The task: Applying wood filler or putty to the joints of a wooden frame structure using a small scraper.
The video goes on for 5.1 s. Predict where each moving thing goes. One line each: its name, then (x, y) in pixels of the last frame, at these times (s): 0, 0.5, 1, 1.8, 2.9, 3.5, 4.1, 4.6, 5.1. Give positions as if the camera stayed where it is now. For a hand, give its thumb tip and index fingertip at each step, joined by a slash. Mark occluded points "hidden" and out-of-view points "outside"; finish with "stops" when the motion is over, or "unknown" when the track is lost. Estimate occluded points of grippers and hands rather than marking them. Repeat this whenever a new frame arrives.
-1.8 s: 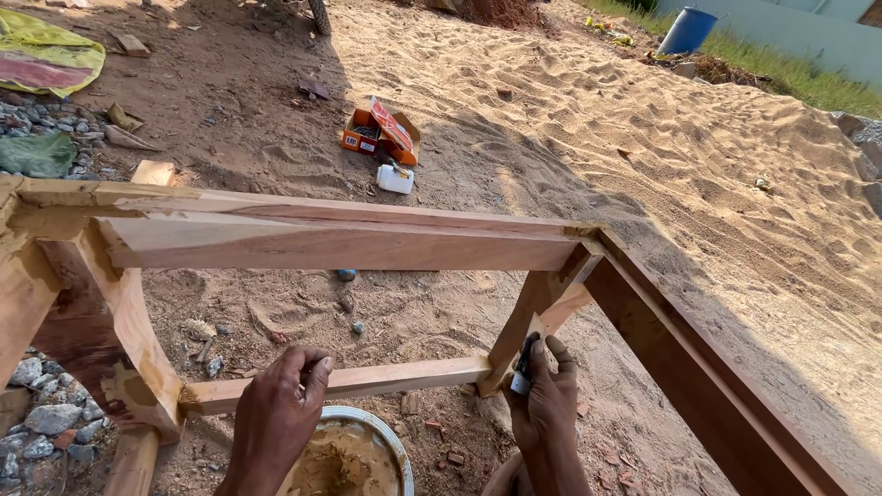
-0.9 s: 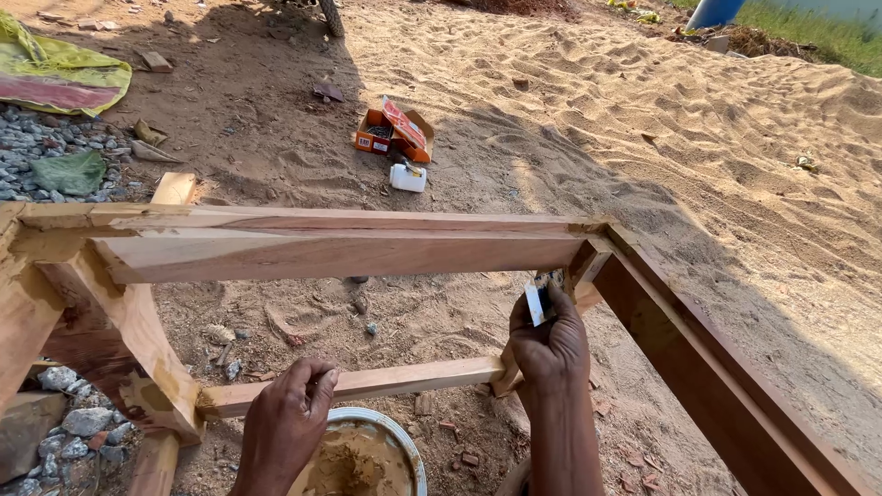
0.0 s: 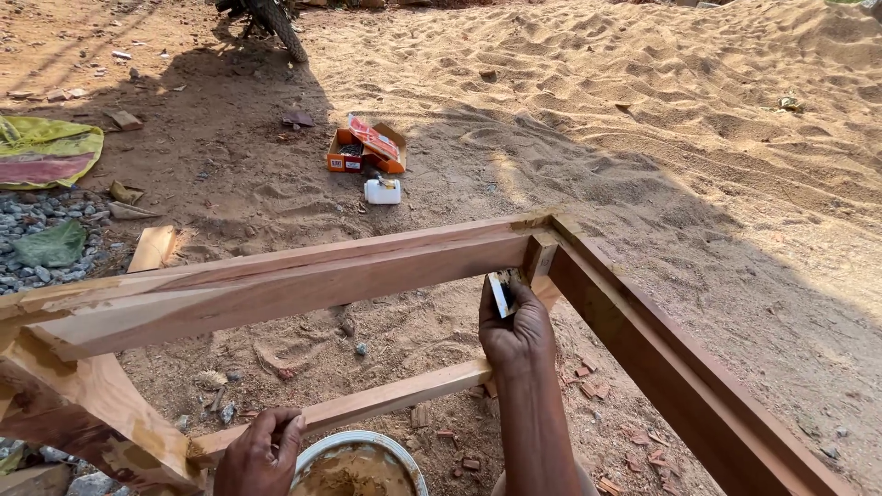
small putty scraper: (502, 291) (504, 279) (514, 254) (501, 290) (484, 292) (496, 280) (503, 246) (487, 348) (542, 298)
right hand: (518, 278)/(513, 278) (525, 268)/(515, 264) (536, 246)/(525, 243) (518, 280)/(514, 277) (504, 278)/(497, 274) (517, 270)/(511, 267) (525, 236)/(516, 233) (484, 340)/(498, 328) (539, 310)/(547, 315)

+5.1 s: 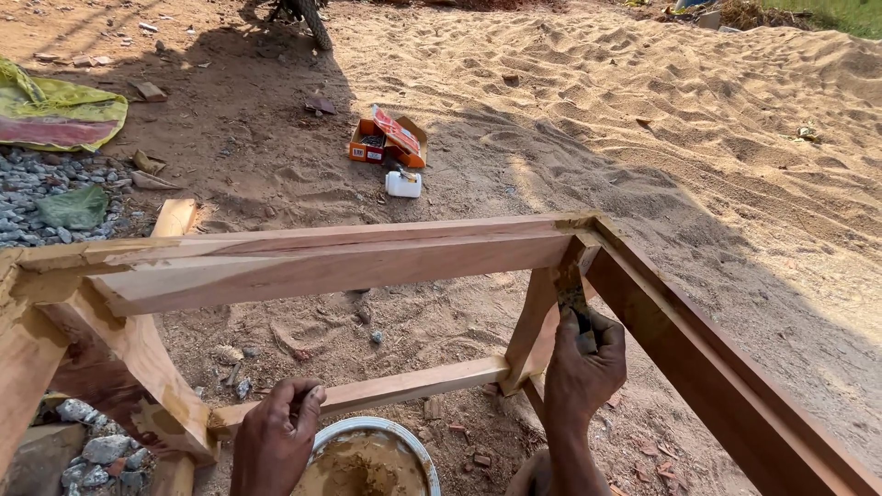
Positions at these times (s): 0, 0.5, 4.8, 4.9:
small putty scraper: (575, 303) (575, 288) hidden (424, 390)
left hand: (320, 396)/(314, 390) (321, 396)/(316, 390) (170, 454)/(158, 447) (165, 457)/(153, 451)
right hand: (571, 315)/(578, 321) (570, 295)/(579, 304) unknown

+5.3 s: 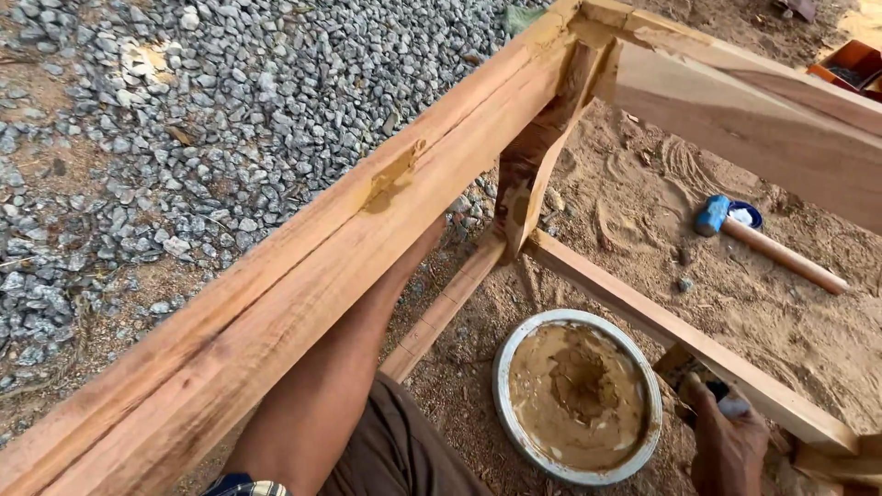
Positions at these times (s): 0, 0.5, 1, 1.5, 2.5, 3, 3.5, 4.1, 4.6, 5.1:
small putty scraper: (696, 379) (676, 384) (688, 386) (694, 384) (791, 480) (779, 472) (789, 472) (778, 469) (779, 473) (792, 473)
left hand: (465, 214)/(458, 210) (427, 206)/(429, 200) (436, 206)/(440, 207) (431, 209)/(436, 209) (462, 230)/(467, 223) (446, 229)/(449, 227) (434, 224)/(437, 223) stops
right hand: (698, 383)/(705, 387) (676, 384)/(669, 397) (690, 390)/(681, 396) (692, 384)/(685, 390) (788, 486)/(780, 482) (767, 471)/(764, 474) (784, 473)/(772, 469) (772, 477)/(757, 489) (775, 481)/(760, 489) (785, 482)/(772, 491)

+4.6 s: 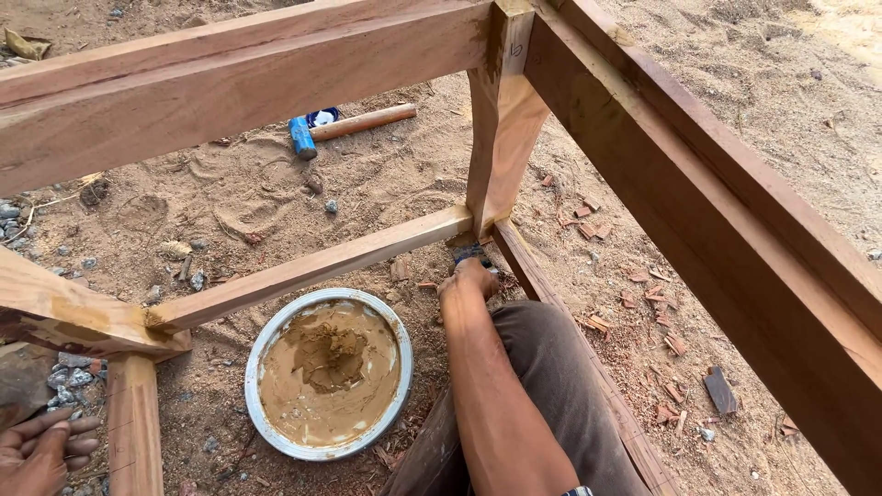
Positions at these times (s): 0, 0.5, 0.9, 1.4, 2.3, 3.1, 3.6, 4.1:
left hand: (58, 424)/(62, 415) (58, 425)/(61, 416) (61, 431)/(66, 421) (75, 426)/(84, 417) (80, 414)/(83, 402) (83, 415)/(88, 403) (85, 416)/(89, 400) (78, 421)/(78, 411)
right hand: (471, 263)/(476, 273) (470, 261)/(476, 269) (465, 261)/(474, 265) (460, 255)/(466, 255) (464, 258)/(463, 267) (459, 255)/(461, 252) (463, 259)/(462, 261) (463, 255)/(465, 259)

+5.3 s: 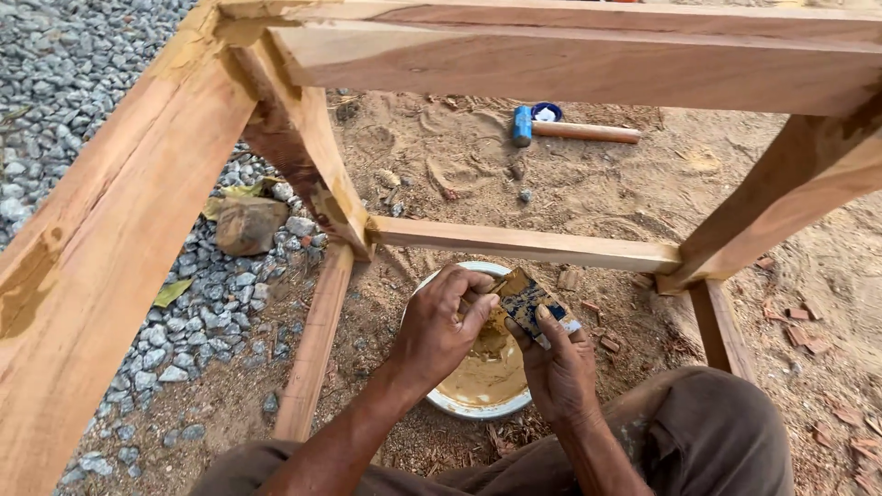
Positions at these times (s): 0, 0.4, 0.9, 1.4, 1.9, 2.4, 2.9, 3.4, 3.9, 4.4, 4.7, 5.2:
small putty scraper: (532, 304) (519, 307) (519, 311) (517, 312) (561, 295) (669, 314) (645, 297) (636, 275) (632, 277) (633, 270) (635, 265) (629, 258)
left hand: (493, 299)/(487, 287) (479, 303)/(475, 291) (470, 303)/(471, 292) (465, 300)/(464, 291) (365, 296)/(365, 294) (388, 312)/(379, 301) (395, 311)/(382, 295) (403, 308)/(390, 290) (396, 319)/(383, 300) (384, 331)/(371, 311) stops
right hand: (545, 316)/(541, 307) (532, 318)/(527, 306) (530, 319)/(524, 310) (531, 321)/(523, 315) (575, 307)/(568, 299) (661, 308)/(663, 307) (634, 296)/(640, 296) (629, 263)/(648, 276) (622, 272)/(641, 278) (621, 267)/(643, 272) (618, 259)/(643, 266) (615, 255)/(641, 250)

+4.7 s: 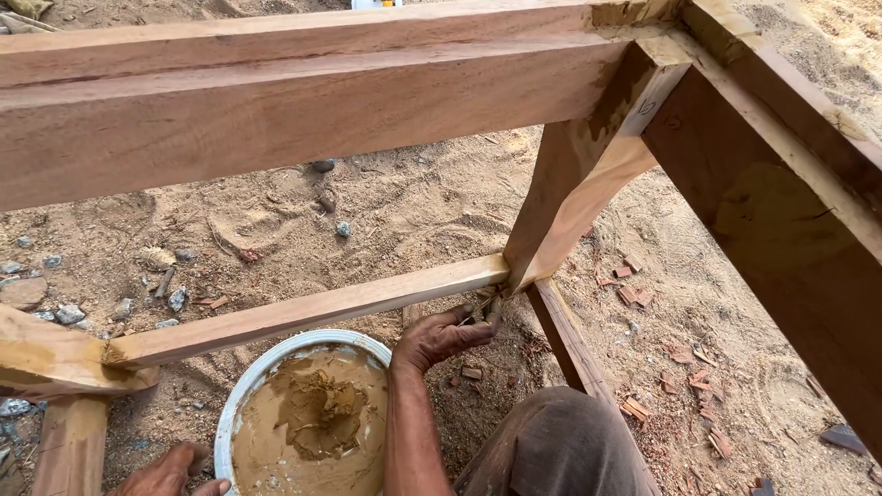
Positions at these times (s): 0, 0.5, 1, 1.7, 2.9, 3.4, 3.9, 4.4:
small putty scraper: (485, 309) (477, 300) (487, 302) (487, 306) (485, 318) (495, 316) (499, 311) (503, 305)
left hand: (223, 475)/(202, 457) (220, 474)/(197, 454) (226, 468)/(206, 445) (226, 473)/(205, 450) (214, 488)/(199, 461) (210, 495)/(198, 472) outside/(190, 477) outside/(190, 477)
right hand: (467, 307)/(493, 306) (464, 300)/(486, 289) (472, 300)/(493, 283) (470, 316)/(478, 299) (493, 328)/(493, 330) (492, 316)/(497, 316) (497, 311)/(501, 309) (493, 303)/(502, 305)

